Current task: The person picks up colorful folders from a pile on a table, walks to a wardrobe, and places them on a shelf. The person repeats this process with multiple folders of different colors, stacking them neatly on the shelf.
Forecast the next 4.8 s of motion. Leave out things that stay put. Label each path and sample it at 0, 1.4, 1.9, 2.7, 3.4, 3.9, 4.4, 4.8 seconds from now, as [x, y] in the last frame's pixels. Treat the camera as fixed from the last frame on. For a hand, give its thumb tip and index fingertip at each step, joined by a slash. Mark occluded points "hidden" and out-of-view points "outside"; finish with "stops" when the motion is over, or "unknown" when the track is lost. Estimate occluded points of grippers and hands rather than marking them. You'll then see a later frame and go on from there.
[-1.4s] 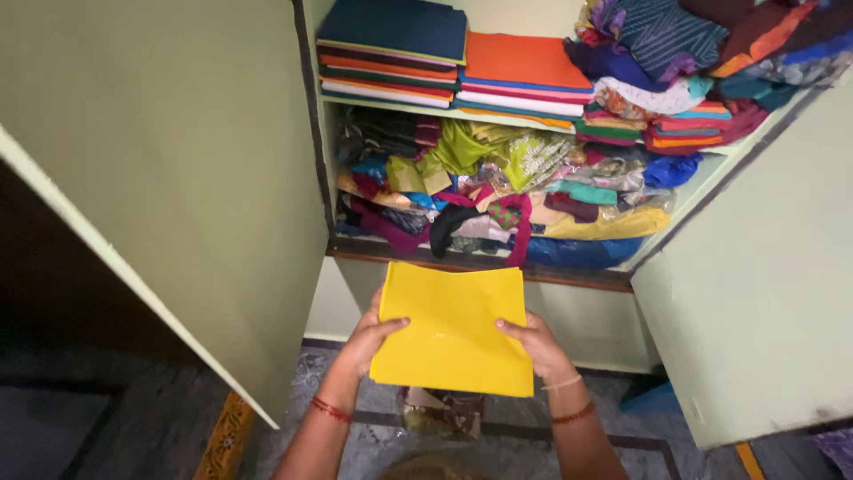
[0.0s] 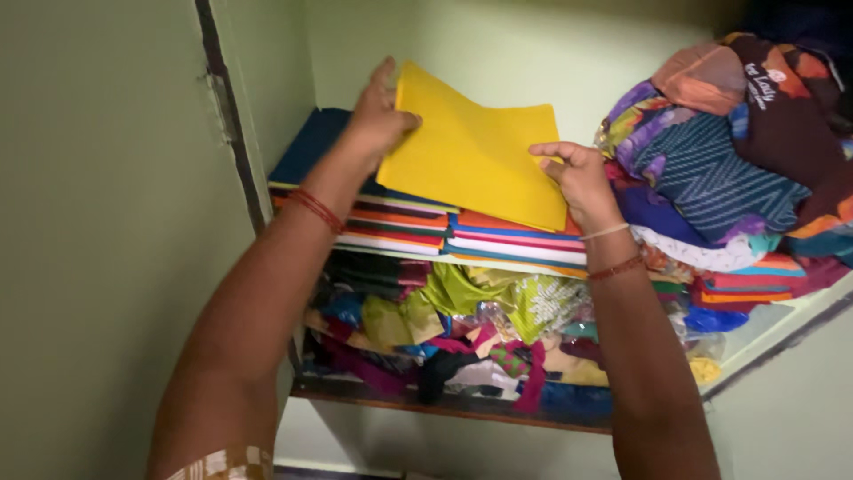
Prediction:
yellow folded cloth: [472, 153] [405, 157] [399, 159] [387, 165] [355, 165] [355, 165] [355, 165] hidden
left hand: [417, 120]/[392, 60] [342, 129]/[342, 126] [343, 140]/[340, 138] [369, 157]/[338, 133] [383, 220]/[355, 179] [459, 389]/[442, 325] outside/[443, 442] outside
right hand: [541, 164]/[533, 152] [442, 144]/[441, 141] [443, 147]/[438, 140] [414, 164]/[429, 145] [461, 239]/[471, 213] [469, 413]/[498, 368] outside outside

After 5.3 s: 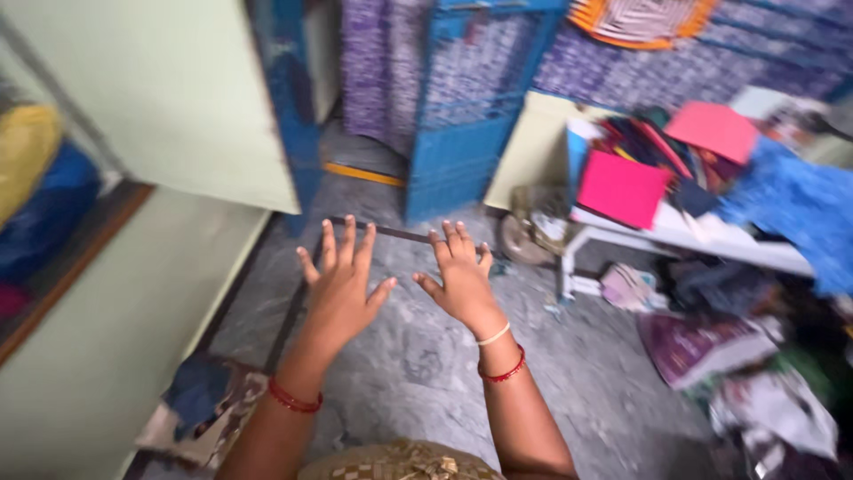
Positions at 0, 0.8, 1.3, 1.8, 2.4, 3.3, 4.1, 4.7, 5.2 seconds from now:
pink and peach folded cloths: [622, 189] [622, 189] [622, 189] [622, 189] [630, 203] [635, 200] [639, 192] [644, 182] [650, 176]
left hand: [395, 282]/[368, 228] [593, 277]/[604, 231] [593, 228]/[603, 198] [603, 219]/[611, 195] [624, 220]/[631, 198] [626, 218]/[628, 199] [624, 211]/[633, 189] [627, 182]/[625, 183] [633, 167]/[635, 167]
right hand: [415, 279]/[434, 233] [609, 279]/[636, 258] [639, 246]/[648, 247] [638, 229]/[633, 226] [651, 217]/[654, 225] [648, 222]/[653, 230] [654, 209]/[659, 207] [675, 180]/[662, 188] [724, 192]/[685, 184]

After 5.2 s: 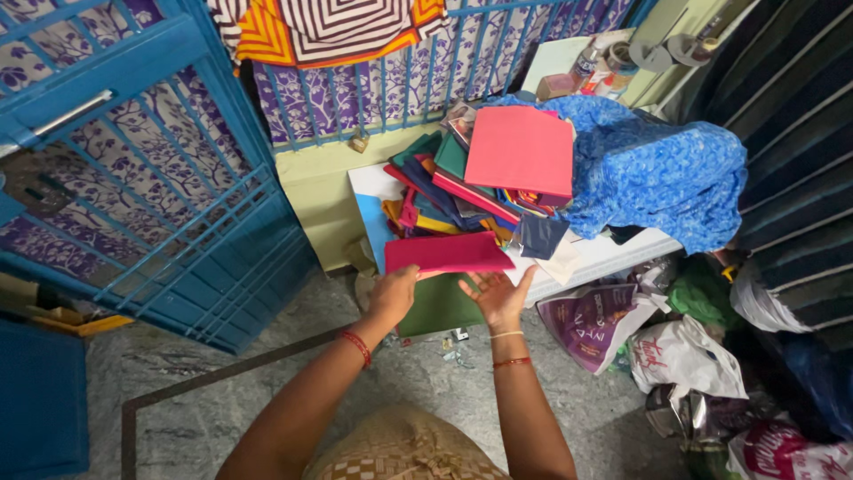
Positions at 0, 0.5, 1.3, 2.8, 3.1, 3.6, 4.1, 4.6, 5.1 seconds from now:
pink and peach folded cloths: [446, 255] [447, 261] [263, 363] hidden hidden hidden hidden hidden hidden
left hand: [414, 276]/[417, 270] [426, 300]/[422, 288] [246, 339]/[263, 324] unknown
right hand: [534, 267]/[489, 257] [487, 264]/[479, 253] [306, 344]/[299, 335] outside unknown

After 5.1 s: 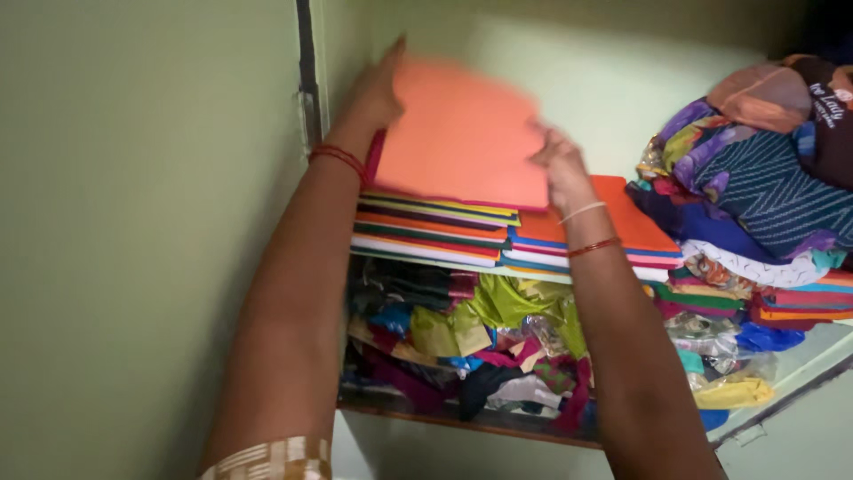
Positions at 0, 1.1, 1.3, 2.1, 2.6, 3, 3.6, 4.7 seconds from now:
pink and peach folded cloths: [460, 136] [447, 122] [452, 124] [444, 128] [451, 134] [451, 164] [451, 164] hidden
left hand: [386, 107]/[399, 36] [420, 74]/[423, 46] [464, 127]/[444, 111] [466, 142]/[439, 108] [463, 142]/[441, 106] [437, 149]/[410, 137] [531, 346]/[494, 294] outside
right hand: [530, 159]/[528, 123] [508, 142]/[505, 137] [511, 147]/[512, 137] [481, 138]/[507, 117] [508, 155]/[519, 137] [548, 251]/[571, 211] [619, 441]/[638, 406] unknown

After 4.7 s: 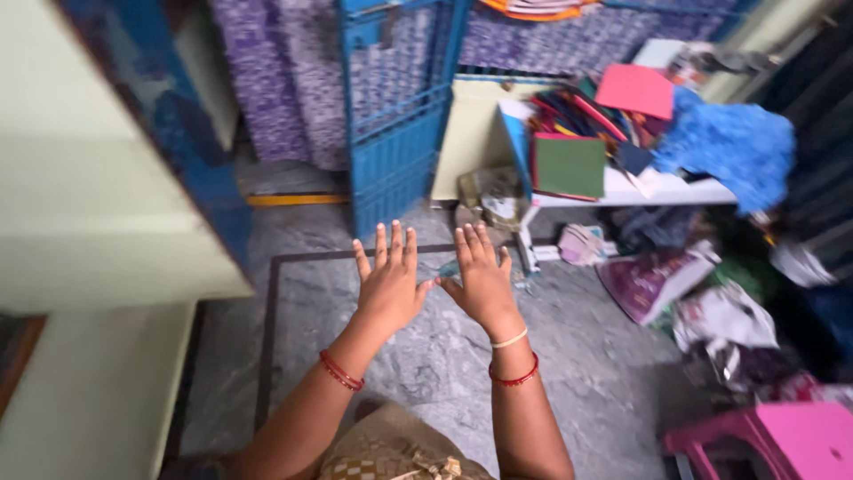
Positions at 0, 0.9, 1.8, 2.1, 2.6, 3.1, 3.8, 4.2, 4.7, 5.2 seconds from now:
green folded cloth with gold lettering: [569, 167] [569, 167] [569, 167] [569, 167] [581, 171] [590, 160] [571, 103] [558, 90] [519, 89] [466, 128]
left hand: [431, 282]/[407, 230] [511, 217]/[510, 179] [583, 195]/[594, 167] [570, 201]/[577, 177] [562, 199]/[565, 177] [567, 187]/[567, 167] [555, 94]/[556, 96] [546, 86]/[549, 75] [495, 88]/[492, 73] [442, 139]/[428, 129]
right hand: [440, 282]/[460, 231] [509, 228]/[525, 206] [586, 201]/[579, 204] [590, 200]/[587, 199] [587, 191]/[589, 192] [595, 177]/[603, 170] [584, 121]/[577, 104] [599, 116]/[586, 124] [554, 83]/[552, 78] [496, 110]/[496, 110]

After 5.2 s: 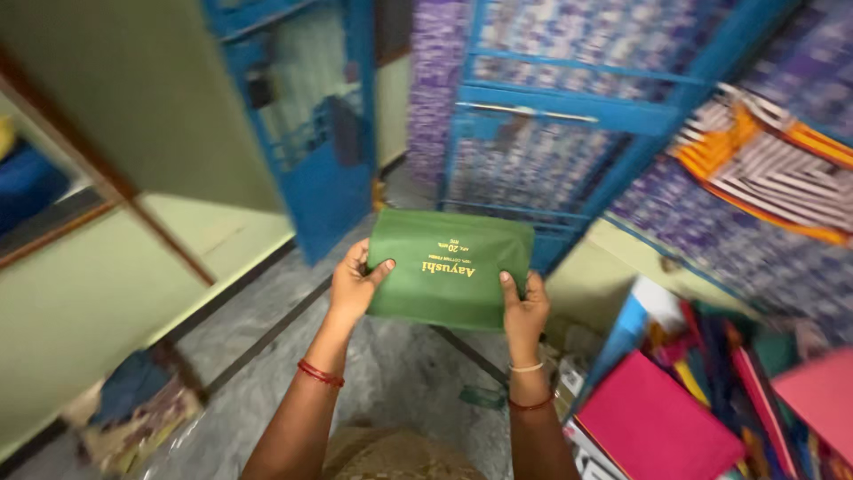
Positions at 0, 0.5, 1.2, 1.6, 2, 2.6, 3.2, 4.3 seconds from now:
green folded cloth with gold lettering: [448, 268] [283, 307] outside outside outside outside outside outside
left hand: [393, 262]/[387, 241] [213, 314]/[194, 287] outside outside outside outside outside outside
right hand: [504, 273]/[507, 273] [349, 279]/[344, 265] [11, 372]/outside outside outside outside outside outside

